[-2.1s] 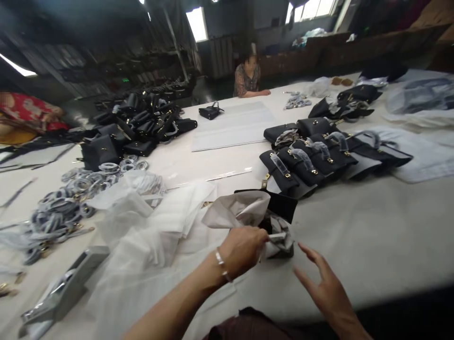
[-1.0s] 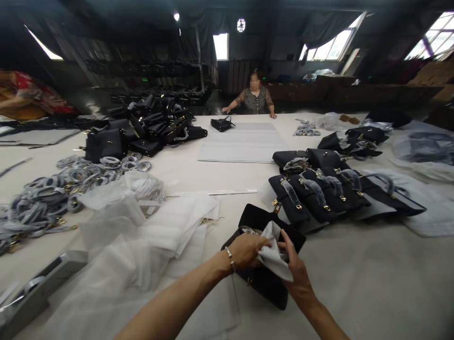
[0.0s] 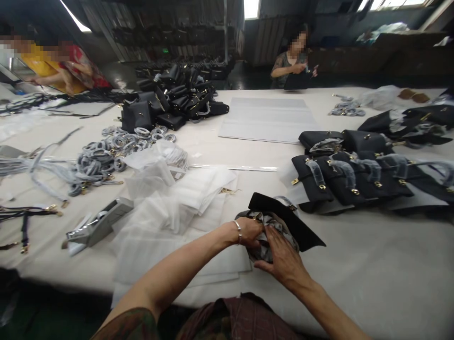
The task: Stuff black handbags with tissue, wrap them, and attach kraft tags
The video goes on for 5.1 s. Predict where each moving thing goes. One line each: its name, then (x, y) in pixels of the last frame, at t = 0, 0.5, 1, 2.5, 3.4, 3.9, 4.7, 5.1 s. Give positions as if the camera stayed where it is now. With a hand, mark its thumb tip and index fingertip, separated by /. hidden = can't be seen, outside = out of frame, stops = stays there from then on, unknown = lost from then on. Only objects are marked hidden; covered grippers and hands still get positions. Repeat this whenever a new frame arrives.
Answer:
black handbag with gold clasp: (279, 234) (280, 229) (267, 253) (267, 237) (267, 249) (266, 237) stops
crumpled stuffing tissue: (266, 236) (270, 227) hidden hidden hidden hidden hidden hidden
white foam wrapping sheet: hidden hidden hidden hidden (218, 261) (269, 264) (272, 259) (269, 257)
left hand: (260, 248)/(263, 234) (264, 249)/(256, 240) (264, 231)/(258, 230) (241, 244)/(246, 237) (209, 246)/(212, 247) (270, 251)/(268, 238) (268, 246)/(264, 234) (266, 247)/(264, 232)
right hand: (259, 259)/(265, 228) (262, 251)/(261, 233) (268, 231)/(268, 239) (266, 250)/(261, 240) (293, 241)/(291, 220) (280, 247)/(281, 250) (273, 240)/(276, 231) (271, 243)/(266, 246)

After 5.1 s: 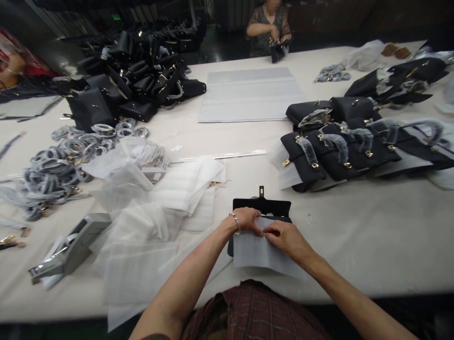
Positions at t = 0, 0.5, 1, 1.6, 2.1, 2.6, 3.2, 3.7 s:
black handbag with gold clasp: (261, 227) (261, 227) (261, 229) (262, 228) (265, 235) stops
left hand: (262, 237)/(259, 221) (261, 234)/(258, 218) (263, 245)/(262, 239) (274, 273)/(270, 240) (268, 265)/(268, 238) (271, 263)/(262, 241) (270, 263)/(264, 241) (270, 263)/(264, 246)
right hand: (266, 233)/(262, 237) (266, 236)/(261, 235) (268, 233)/(265, 234) (263, 193)/(264, 183) (267, 231)/(266, 225) (269, 241)/(262, 239) (270, 238)/(262, 236) (268, 234)/(269, 242)

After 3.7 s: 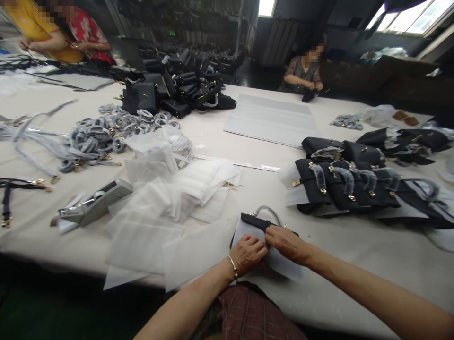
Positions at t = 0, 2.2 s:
bunch of white foam sheets: (190, 187) (177, 171)
left hand: (269, 267)/(266, 250) (193, 187)/(198, 181)

